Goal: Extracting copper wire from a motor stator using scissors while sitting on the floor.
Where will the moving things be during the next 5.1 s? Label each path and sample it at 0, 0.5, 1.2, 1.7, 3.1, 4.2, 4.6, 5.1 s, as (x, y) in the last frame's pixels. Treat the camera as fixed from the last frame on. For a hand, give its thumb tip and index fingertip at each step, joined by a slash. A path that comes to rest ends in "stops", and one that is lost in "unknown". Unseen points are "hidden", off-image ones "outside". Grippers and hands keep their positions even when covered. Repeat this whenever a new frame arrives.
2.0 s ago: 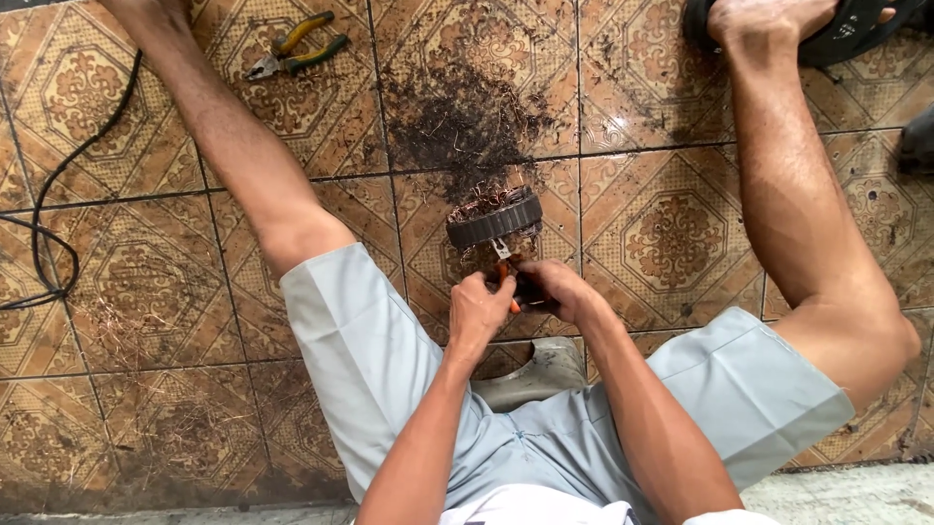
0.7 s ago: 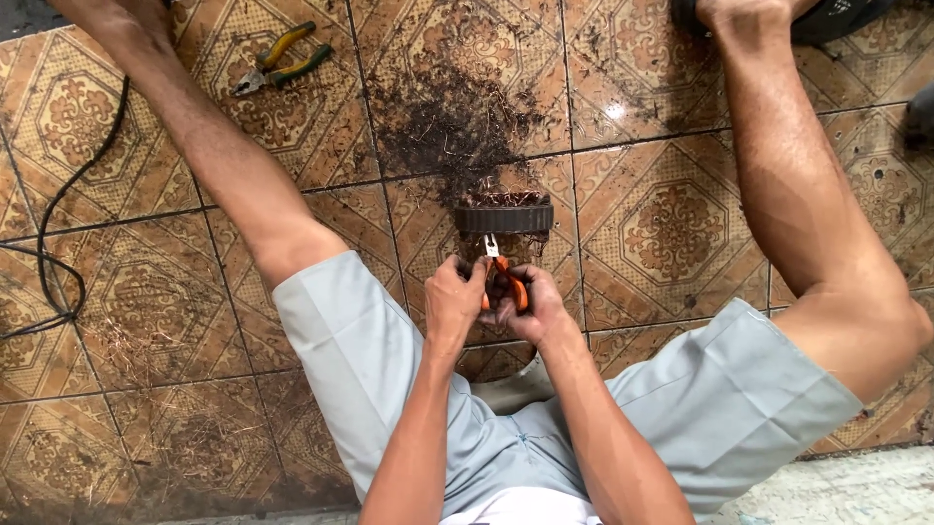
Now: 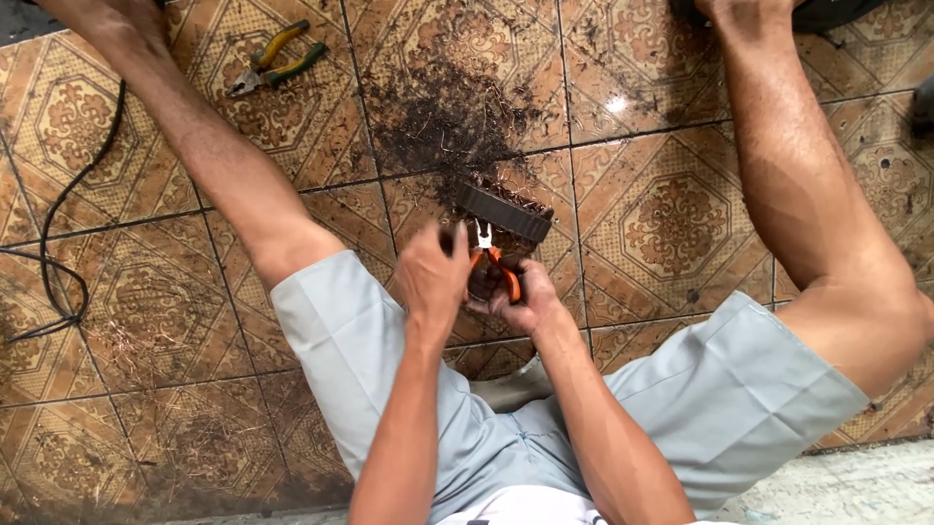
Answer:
orange-handled pliers: (490, 261) (497, 264) (497, 267) (506, 265) (509, 284) (525, 277) (522, 273) (533, 268)
left hand: (460, 228)/(456, 239) (469, 198)/(471, 194) (452, 199)/(458, 220) (448, 201)/(455, 223) (443, 199)/(454, 221) (452, 202)/(461, 228) (464, 203)/(467, 227) (453, 200)/(460, 228)
right hand: (505, 259)/(499, 264) (511, 260)/(512, 274) (504, 261)/(513, 270) (520, 249)/(513, 254) (508, 300)/(511, 289) (522, 265)/(524, 269) (518, 264)/(520, 265) (541, 263)/(536, 266)

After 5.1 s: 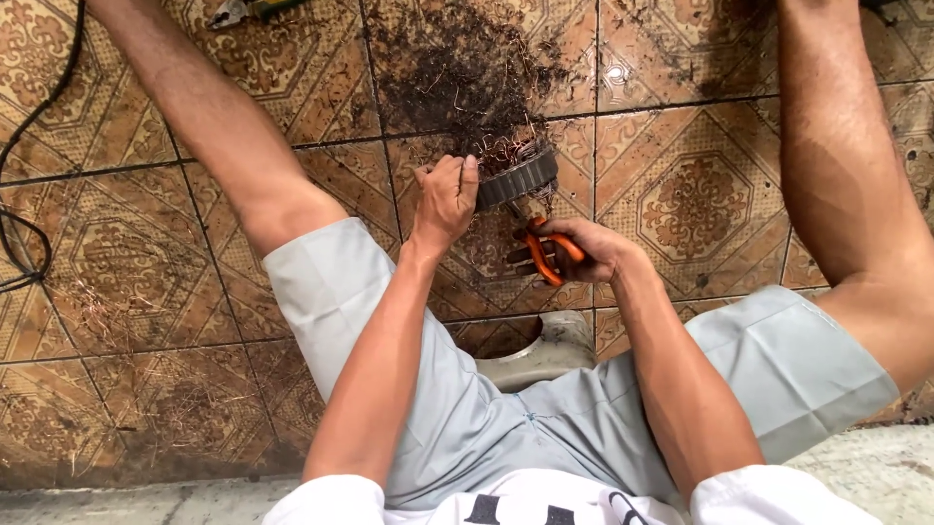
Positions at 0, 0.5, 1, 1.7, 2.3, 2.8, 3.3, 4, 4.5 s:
right hand: (551, 233)/(545, 235) (551, 230)/(543, 233) (537, 242)/(544, 240) (536, 245)/(548, 243) (551, 221)/(543, 229) (556, 217)/(550, 224) (552, 230)/(544, 233) (538, 245)/(531, 246) (543, 235)/(532, 239)

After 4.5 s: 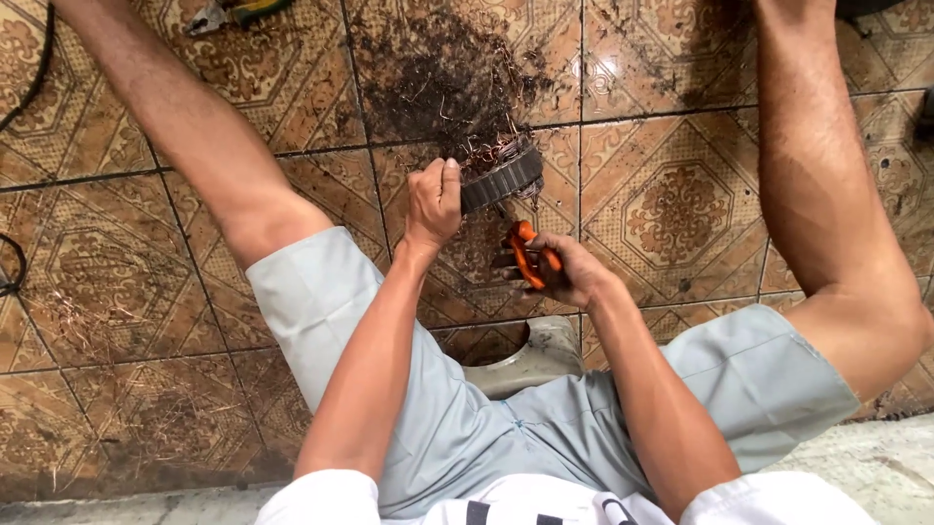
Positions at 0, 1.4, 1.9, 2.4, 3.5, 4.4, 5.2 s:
dark ribbed motor stator with copper windings: (498, 176) (504, 165) (493, 168) (483, 164) (491, 170) stops
orange-handled pliers: (524, 241) (513, 233) (517, 246) (520, 241) (522, 216) (514, 207) (518, 205)
left hand: (450, 159)/(456, 189) (455, 148)/(462, 179) (435, 157)/(448, 183) (420, 150)/(441, 175) (432, 151)/(444, 181) stops
right hand: (530, 239)/(520, 243) (506, 257)/(517, 252) (518, 257)/(517, 256) (515, 257)/(528, 255) (545, 225)/(537, 218) (527, 226)/(527, 216) (537, 208)/(546, 200)

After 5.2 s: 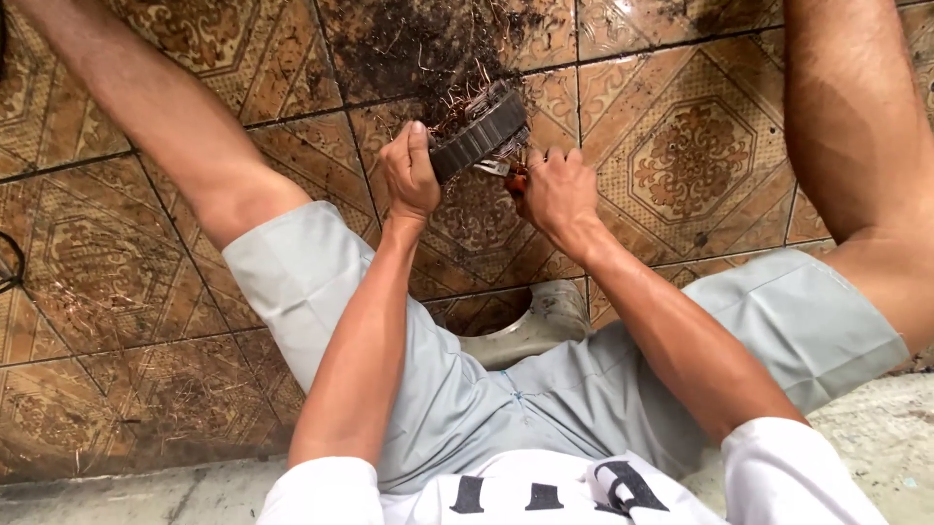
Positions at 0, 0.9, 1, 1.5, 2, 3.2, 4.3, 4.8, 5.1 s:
dark ribbed motor stator with copper windings: (477, 134) (475, 127) (475, 127) (481, 130) (483, 120) (459, 132) (465, 136) (458, 123) (457, 122)
orange-handled pliers: (514, 176) (529, 154) (530, 156) (537, 205) (492, 233) (487, 228) (470, 221) (499, 203) (492, 178)
left hand: (415, 127)/(432, 155) (414, 127)/(430, 154) (414, 128)/(430, 155) (424, 125)/(436, 155) (480, 121)/(459, 125) (438, 112)/(434, 151) (435, 106)/(436, 148) (411, 106)/(421, 147) (427, 101)/(436, 138)
right hand: (534, 177)/(543, 168) (545, 174)/(535, 152) (545, 174)/(532, 155) (539, 228)/(542, 225) (503, 257)/(497, 245) (487, 236)/(495, 218) (482, 240)/(490, 235) (515, 211)/(522, 207) (519, 184)/(520, 172)

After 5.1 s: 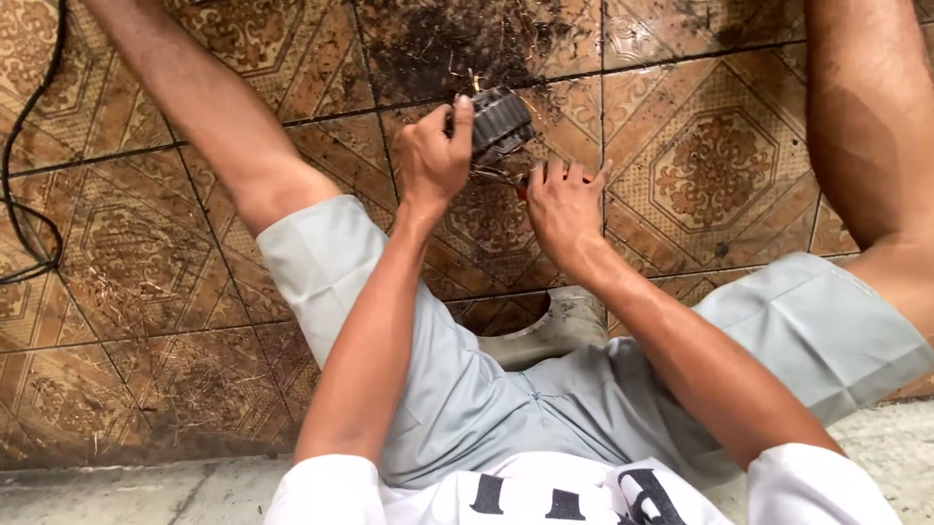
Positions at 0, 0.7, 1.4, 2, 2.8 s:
orange-handled pliers: (520, 182) (529, 179) (507, 209) (531, 192) (517, 185)
left hand: (465, 101)/(470, 139) (457, 109)/(464, 149) (468, 114)/(473, 151) (457, 119)/(465, 153) (460, 115)/(461, 151)
right hand: (546, 190)/(549, 178) (553, 187)/(554, 177) (525, 222)/(530, 213) (557, 207)/(556, 184) (559, 205)/(534, 172)

